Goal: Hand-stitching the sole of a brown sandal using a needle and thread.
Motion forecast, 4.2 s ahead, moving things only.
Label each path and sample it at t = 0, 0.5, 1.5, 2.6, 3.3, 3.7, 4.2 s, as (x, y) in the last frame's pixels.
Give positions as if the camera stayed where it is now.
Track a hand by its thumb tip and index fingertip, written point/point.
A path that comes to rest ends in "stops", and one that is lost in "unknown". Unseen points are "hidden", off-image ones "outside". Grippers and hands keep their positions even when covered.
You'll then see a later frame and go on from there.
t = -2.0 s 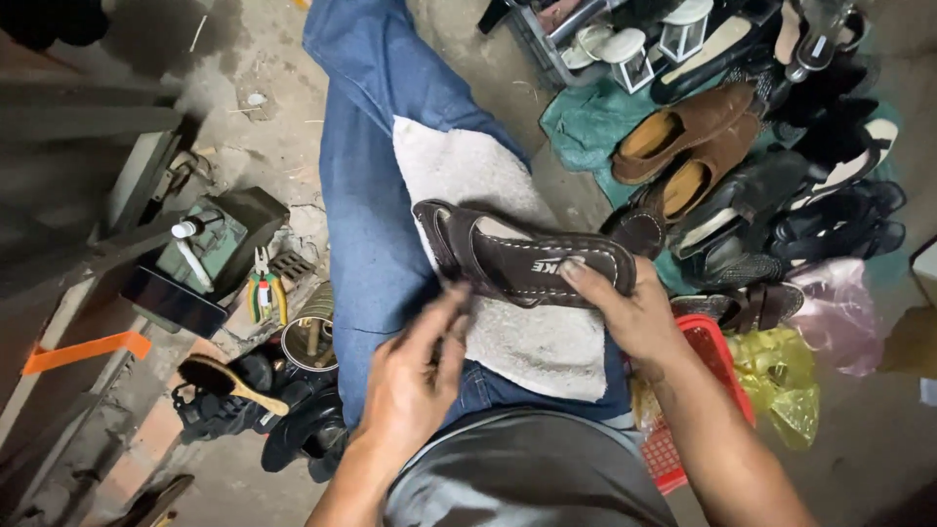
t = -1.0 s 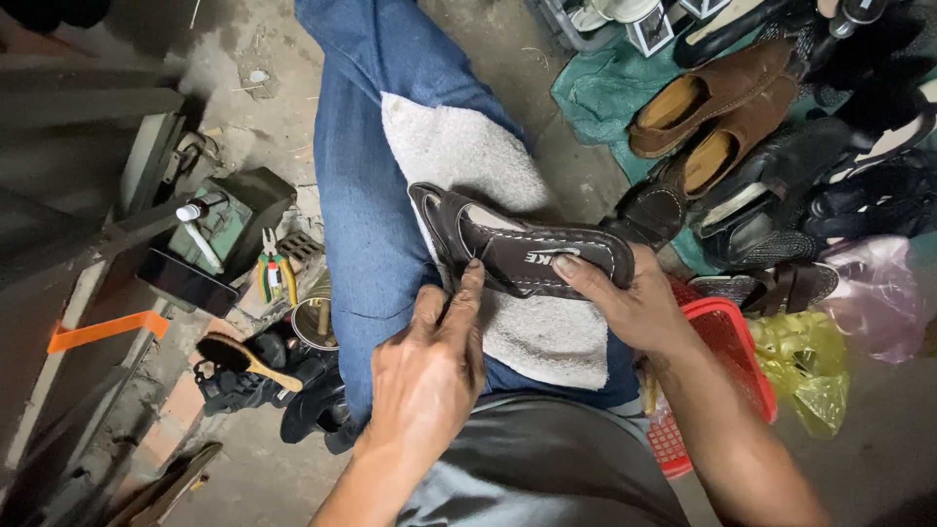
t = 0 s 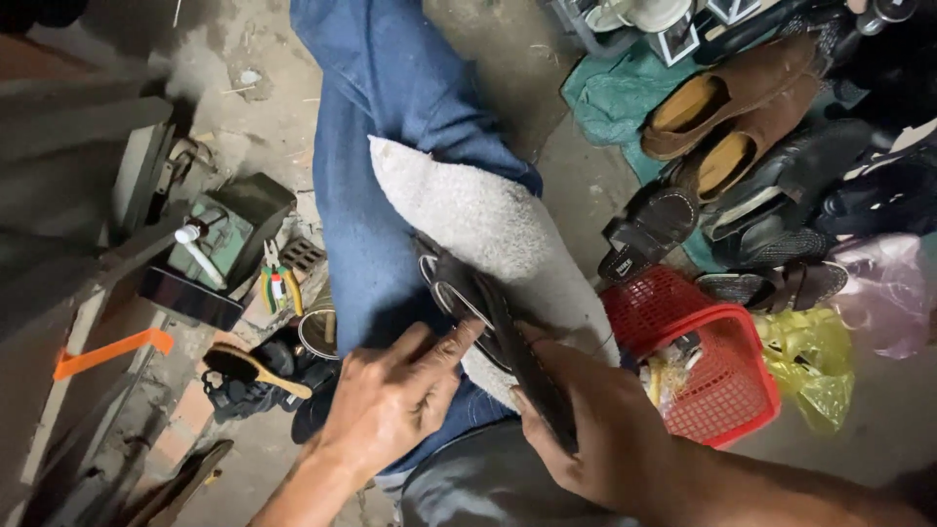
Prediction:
brown Nike sandal: (490, 329) (465, 347) (449, 354) (441, 363) (465, 339) (495, 332) (497, 340)
stitching awl needle: (443, 342) (414, 372) (408, 366) (332, 394) (371, 381) (391, 374) (406, 383)
left hand: (450, 363)/(473, 319) (434, 368)/(444, 338) (434, 368)/(424, 352) (356, 392)/(327, 397) (406, 375)/(398, 380) (421, 368)/(418, 365) (431, 355)/(436, 348)
right hand: (525, 406)/(514, 359) (508, 503)/(510, 374) (531, 374)/(519, 368) (494, 369)/(479, 351) (495, 445)/(503, 320) (562, 399)/(575, 395) (562, 397)/(575, 397)

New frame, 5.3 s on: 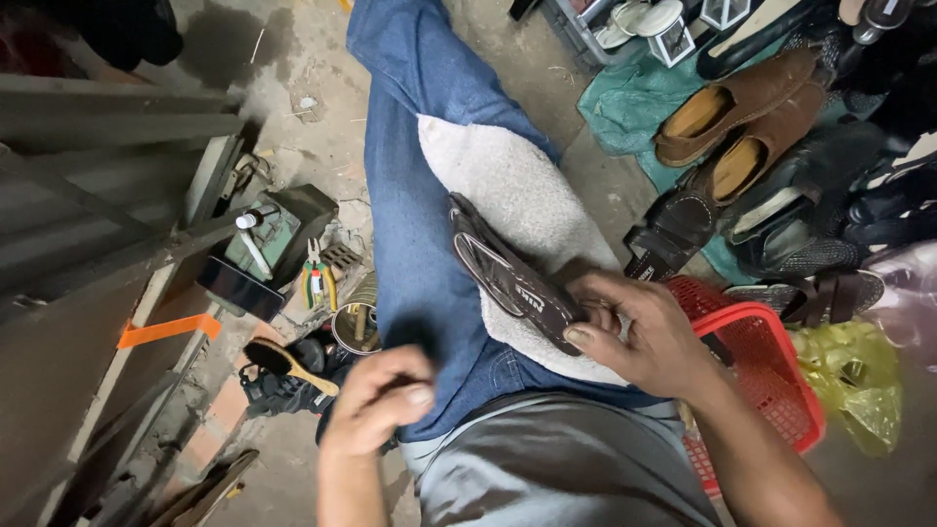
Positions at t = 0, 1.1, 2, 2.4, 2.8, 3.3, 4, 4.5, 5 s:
brown Nike sandal: (508, 275) (468, 271) (530, 253) (541, 245) (532, 241) (530, 243) (529, 247) (516, 274) (494, 274)
stitching awl needle: (398, 384) (448, 338) (525, 308) (536, 299) (446, 317) (503, 266) (504, 261) (455, 333) (439, 329)
left hand: (422, 392)/(420, 394) (471, 329)/(476, 299) (522, 305)/(528, 262) (536, 300)/(544, 255) (465, 305)/(484, 275) (492, 314)/(492, 270) (488, 304)/(499, 258) (470, 315)/(495, 270) (464, 315)/(483, 282)
right hand: (573, 337)/(566, 309) (520, 267)/(515, 271) (638, 271)/(592, 274) (633, 255)/(634, 294) (585, 257)/(579, 248) (582, 264)/(575, 250) (577, 270)/(569, 250) (544, 332)/(548, 277) (511, 353)/(505, 278)

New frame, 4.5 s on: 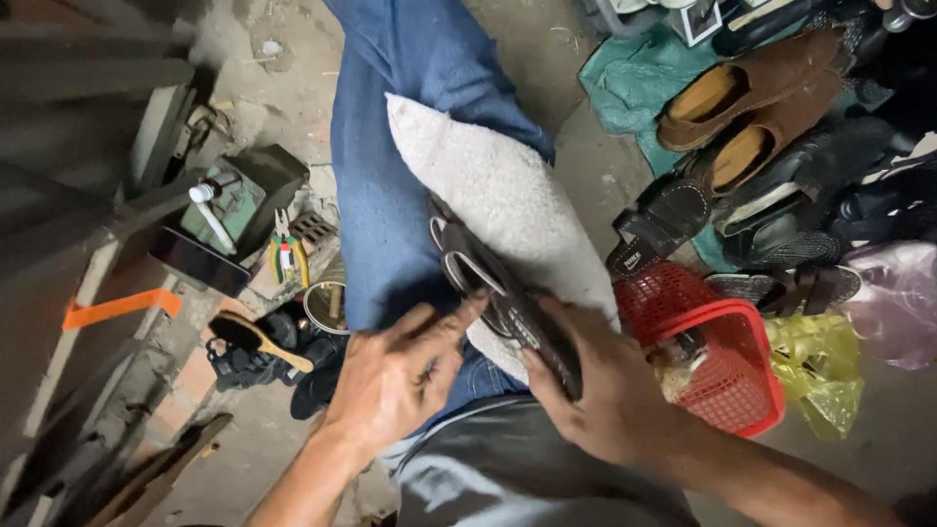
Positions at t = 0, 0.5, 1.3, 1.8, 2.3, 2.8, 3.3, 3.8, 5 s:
brown Nike sandal: (501, 297) (480, 312) (414, 426) (391, 437) (463, 481) (472, 406) (447, 333) (456, 325) (459, 324)
stitching awl needle: (433, 366) (415, 365) hidden hidden hidden (464, 418) (421, 337) (331, 368) (380, 419)
left hand: (449, 343)/(478, 294) (443, 345)/(464, 310) (385, 458)/(392, 458) (367, 470)/(369, 470) (442, 491)/(446, 485) (458, 437)/(458, 431) (440, 359)/(430, 340) (374, 371)/(328, 380) (424, 402)/(424, 413)
right hand: (530, 363)/(537, 302) (498, 402)/(493, 321) outside/(430, 482) outside outside/(497, 521) (529, 446)/(518, 429) (523, 353)/(493, 305) (522, 345)/(499, 314) (501, 407)/(496, 339)

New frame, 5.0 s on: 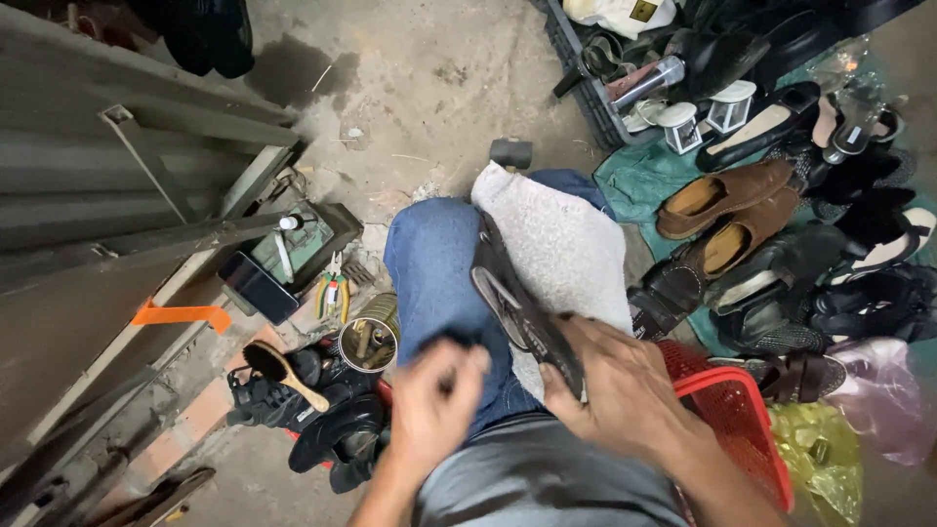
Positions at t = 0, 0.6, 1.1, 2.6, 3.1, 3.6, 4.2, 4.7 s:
brown Nike sandal: (520, 307) (526, 302) (538, 311) (529, 307) (508, 312) (512, 314) (540, 314) (553, 298)
stitching awl needle: (447, 381) (462, 331) (519, 348) (401, 402) (366, 385) (483, 373) (531, 380) (568, 368)
left hand: (485, 370)/(484, 381) (478, 329)/(472, 314) (508, 351)/(504, 297) (444, 397)/(440, 398) (404, 360)/(379, 317) (505, 370)/(509, 337) (533, 379)/(534, 327) (559, 360)/(554, 306)
right hand: (551, 375)/(547, 326) (562, 366)/(592, 363) (576, 362)/(606, 375) (565, 394)/(588, 374) (671, 290)/(682, 281) (581, 330)/(579, 358) (589, 411)/(586, 297) (631, 342)/(622, 349)

